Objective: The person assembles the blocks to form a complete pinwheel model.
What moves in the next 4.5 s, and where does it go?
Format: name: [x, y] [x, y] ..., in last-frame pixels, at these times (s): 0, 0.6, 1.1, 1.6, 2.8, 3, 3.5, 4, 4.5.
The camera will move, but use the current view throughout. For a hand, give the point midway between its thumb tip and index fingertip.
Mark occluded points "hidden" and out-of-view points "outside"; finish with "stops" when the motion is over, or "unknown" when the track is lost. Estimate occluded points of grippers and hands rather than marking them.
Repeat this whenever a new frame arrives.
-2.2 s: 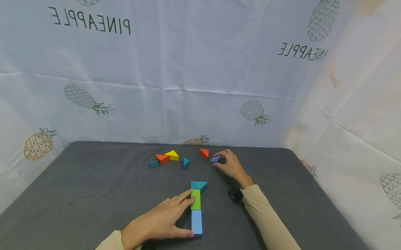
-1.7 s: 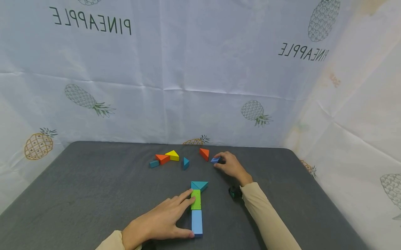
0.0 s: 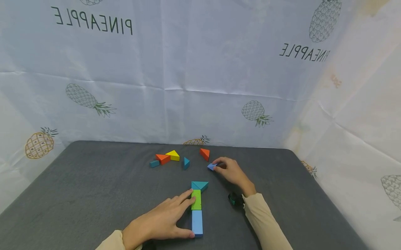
small light blue triangular block: [212, 167] [207, 168] [204, 171] [202, 174] [199, 174] [198, 175] [195, 177] stops
right hand: [213, 169] [208, 170] [205, 172] [203, 174] [201, 178] [199, 178] [197, 177] stops

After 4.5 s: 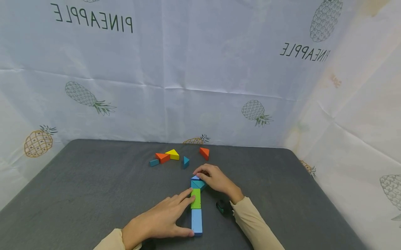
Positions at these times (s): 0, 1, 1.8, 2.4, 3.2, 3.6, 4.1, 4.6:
right hand: [194, 177] [195, 178] [195, 178] [196, 175] [202, 169] [205, 164] [206, 159] [206, 155]

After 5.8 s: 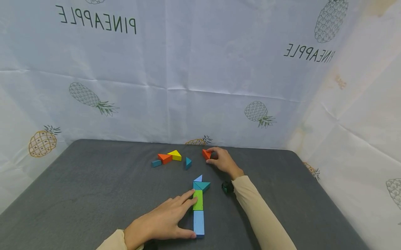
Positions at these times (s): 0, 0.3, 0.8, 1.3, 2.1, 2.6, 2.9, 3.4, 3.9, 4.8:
red-orange triangular block: [207, 154] [206, 156] [205, 158] [204, 160] [202, 164] [202, 166] [201, 168] [199, 170] [197, 173] [196, 175]
right hand: [206, 158] [205, 159] [202, 162] [200, 164] [199, 161] [198, 163] [198, 165] [196, 167] [194, 170] [193, 173]

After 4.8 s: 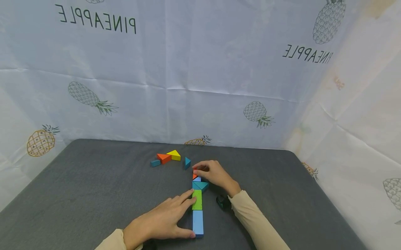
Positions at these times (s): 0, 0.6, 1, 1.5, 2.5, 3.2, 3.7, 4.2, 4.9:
left hand: [197, 219] [197, 219] [197, 219] [197, 219] [197, 219] [196, 219] [197, 219] [196, 216] [187, 199]
right hand: [192, 172] [192, 174] [194, 171] [196, 174] [196, 177] [196, 179] [195, 181] stops

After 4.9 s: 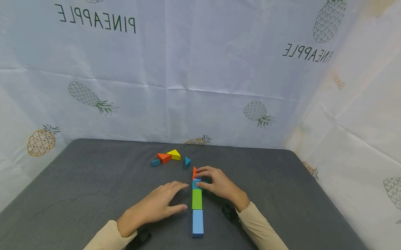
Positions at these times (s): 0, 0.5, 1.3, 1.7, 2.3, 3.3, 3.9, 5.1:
teal triangular block: [187, 162] [187, 162] [187, 162] [187, 162] [187, 162] [186, 167] [186, 170] [189, 176]
left hand: [187, 199] [184, 191] [185, 174] [187, 167] [187, 164] [187, 170] [187, 174] [188, 178]

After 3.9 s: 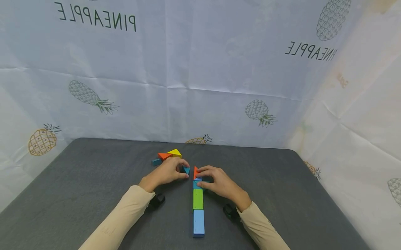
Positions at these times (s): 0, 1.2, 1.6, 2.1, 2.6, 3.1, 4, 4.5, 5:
left hand: [188, 174] [189, 177] [189, 177] [189, 176] [186, 172] [184, 165] [183, 156] [179, 155] [178, 157]

